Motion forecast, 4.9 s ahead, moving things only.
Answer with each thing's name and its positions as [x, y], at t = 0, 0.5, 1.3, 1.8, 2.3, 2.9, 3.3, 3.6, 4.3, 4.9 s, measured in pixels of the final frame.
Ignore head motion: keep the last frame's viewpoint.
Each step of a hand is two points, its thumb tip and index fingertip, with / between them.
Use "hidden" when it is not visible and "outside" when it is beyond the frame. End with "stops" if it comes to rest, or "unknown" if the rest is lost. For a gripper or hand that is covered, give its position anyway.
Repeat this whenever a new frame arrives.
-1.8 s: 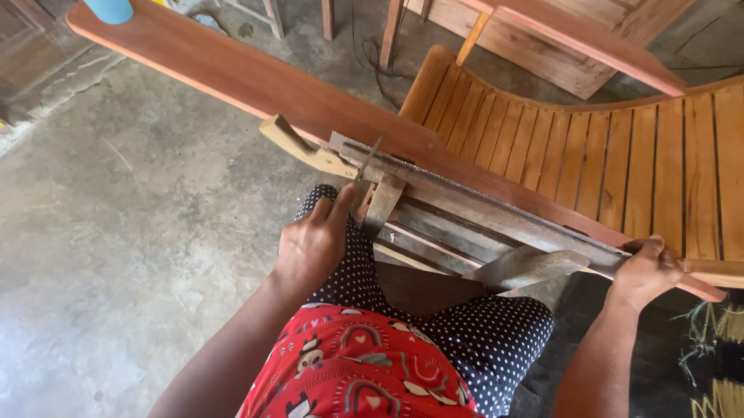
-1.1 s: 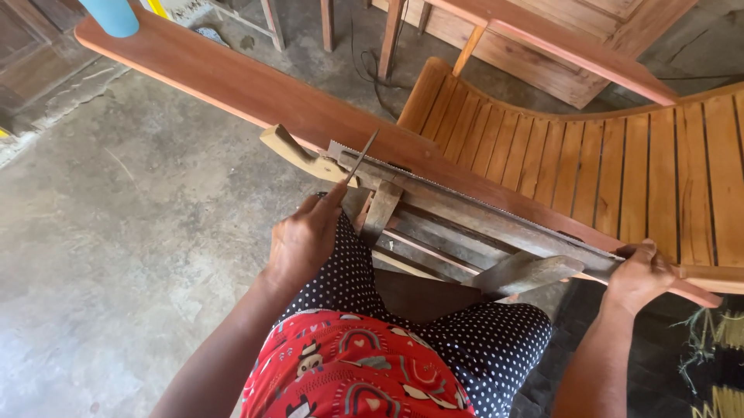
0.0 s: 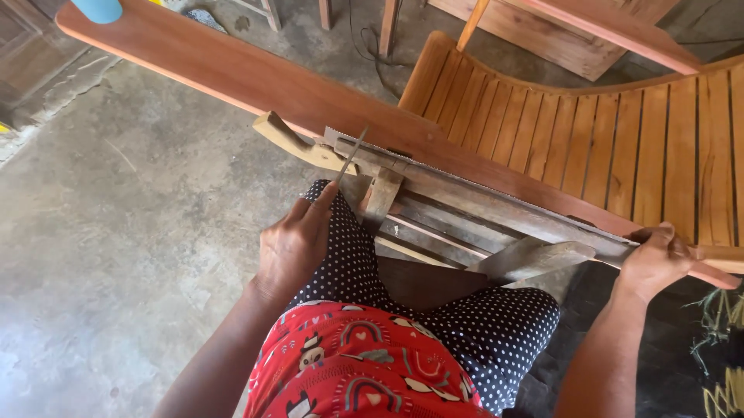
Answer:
metal file with wooden handle: [344, 168] [349, 167] [366, 134] [348, 178] [358, 134] [344, 167] [358, 132] [331, 161] [352, 143] [332, 164]
left hand: [326, 213]/[332, 183] [324, 225]/[338, 181] [360, 169]/[358, 137] [337, 233]/[334, 189] [352, 173]/[348, 140] [330, 227]/[331, 183] [354, 173]/[353, 136] [320, 204]/[323, 173] [354, 201]/[346, 152] [319, 210]/[320, 177]
right hand: [670, 231]/[640, 231] [674, 228]/[644, 227] [680, 232]/[653, 232] [683, 234]/[663, 247] [679, 239]/[649, 239] [682, 233]/[655, 234] [683, 228]/[653, 230] [681, 239]/[648, 239] [685, 237]/[656, 234] [682, 235]/[653, 232]

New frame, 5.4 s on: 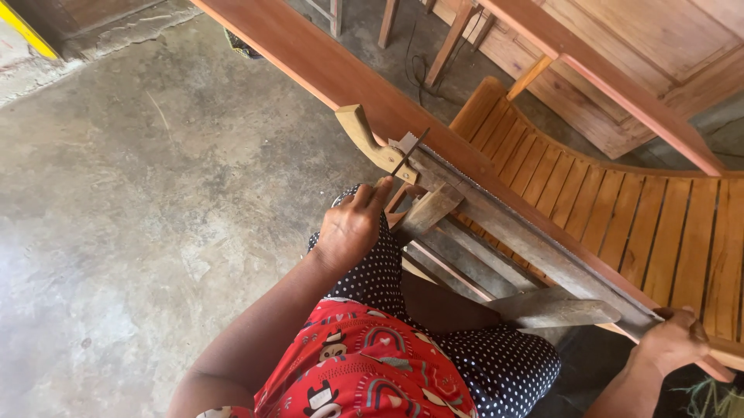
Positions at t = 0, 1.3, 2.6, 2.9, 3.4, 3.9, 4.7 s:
metal file with wooden handle: [398, 168] [399, 163] [410, 138] [388, 160] [389, 159] [419, 126] [412, 297]
left hand: [371, 212]/[388, 177] [369, 208]/[389, 171] [394, 166]/[404, 139] [367, 196]/[378, 166] [363, 199]/[381, 165] [388, 161]/[410, 130] [385, 311]/[394, 288]
right hand: [688, 319]/[662, 309] [685, 316]/[662, 310] [679, 321]/[653, 315] [683, 315]/[658, 314] [685, 317]/[662, 313] [685, 313]/[657, 311] [570, 340]/[560, 336]

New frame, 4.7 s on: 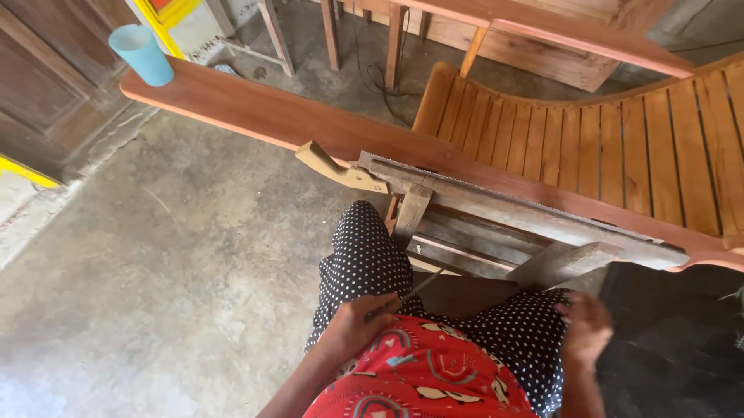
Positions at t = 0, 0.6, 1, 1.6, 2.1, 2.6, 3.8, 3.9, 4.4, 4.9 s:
metal file with wooden handle: [409, 295] [380, 253] [379, 243] [434, 272] [530, 283] [599, 300] [598, 284] [597, 285] [592, 290] [589, 274]
left hand: [388, 315]/[391, 291] [371, 286]/[373, 259] [362, 278]/[365, 252] [411, 294]/[427, 265] [423, 325]/[433, 292] [395, 263]/[402, 246] [427, 199]/[427, 162] stops
right hand: [581, 294]/[571, 293] [464, 303]/[470, 297] [463, 306]/[467, 304] [432, 298]/[424, 288] [521, 288]/[509, 274] [595, 304]/[595, 285] [597, 302]/[600, 276] [598, 303]/[596, 277] [607, 318]/[571, 292] [572, 307]/[583, 282]

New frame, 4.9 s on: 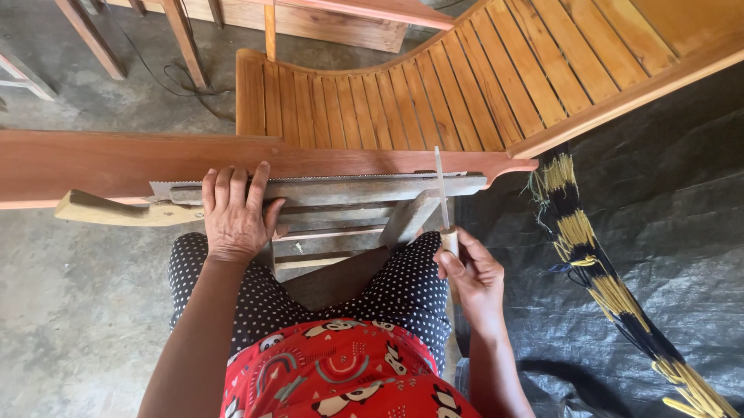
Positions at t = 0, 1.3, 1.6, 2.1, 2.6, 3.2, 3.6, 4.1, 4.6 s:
metal file with wooden handle: [446, 221] [455, 215] [454, 208] [473, 195] [454, 215] [459, 184] [450, 218] [448, 192] [450, 226]
right hand: [443, 256]/[445, 228] [448, 231]/[453, 215] [444, 225]/[452, 209] [469, 213]/[460, 205] [446, 232]/[451, 217] [453, 204]/[448, 197] [444, 236]/[445, 221] [444, 210]/[441, 202] [447, 244]/[446, 229]

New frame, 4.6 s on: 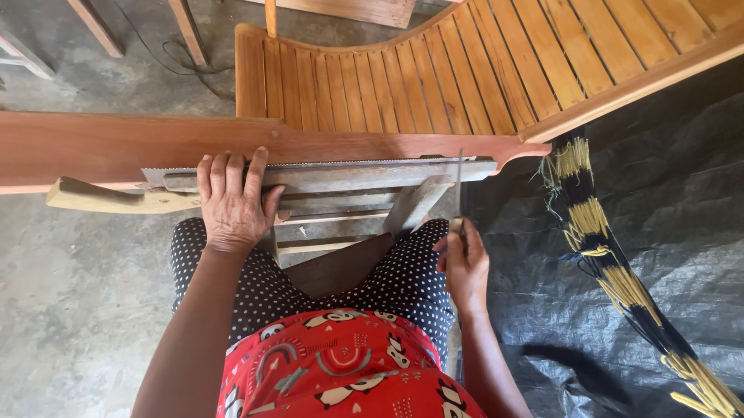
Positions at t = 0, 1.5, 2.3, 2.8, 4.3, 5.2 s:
metal file with wooden handle: [458, 215] [431, 204] [430, 221] [410, 215] [388, 216] [398, 189]
left hand: [281, 189]/[259, 148] [279, 188]/[257, 148] [279, 188]/[258, 149] [280, 187]/[258, 147] [358, 255]/[370, 214] [372, 230]/[390, 189]
right hand: [454, 234]/[453, 218] [427, 219]/[423, 207] [425, 239]/[423, 220] [403, 231]/[397, 218] [381, 239]/[373, 230] [520, 158]/[504, 151]

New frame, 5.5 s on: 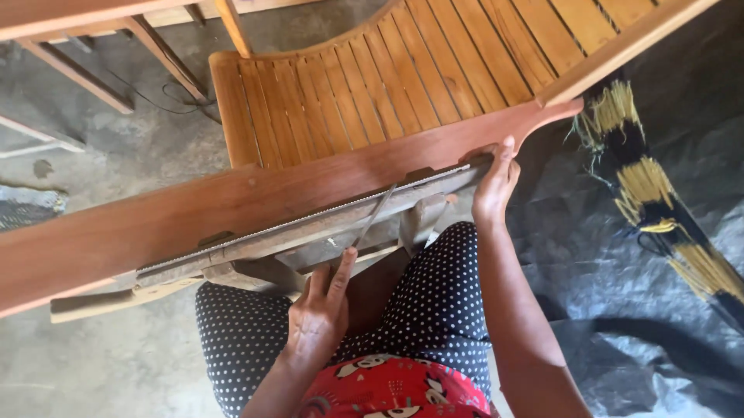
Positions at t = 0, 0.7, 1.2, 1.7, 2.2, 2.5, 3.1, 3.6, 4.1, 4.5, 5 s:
metal file with wooden handle: [357, 240] [366, 232] [394, 194] [363, 237] [394, 203] [364, 238] [390, 201] [357, 242] [370, 225] [366, 244] [359, 231]
left hand: [338, 292]/[346, 250] [346, 276]/[357, 238] [364, 246]/[382, 202] [337, 279]/[355, 245] [380, 236]/[390, 200] [346, 279]/[353, 245] [370, 240]/[379, 207] [338, 284]/[349, 249] [361, 257]/[363, 223] [344, 283]/[358, 250] [342, 274]/[349, 238]
right hand: [514, 141]/[471, 159] [509, 143]/[473, 162] [512, 139]/[475, 158] [509, 143]/[473, 162] [514, 141]/[478, 159] [514, 143]/[478, 160] [514, 145]/[478, 161] [512, 148]/[475, 164] [516, 147]/[480, 163] [510, 147]/[475, 165] [500, 146]/[468, 158]

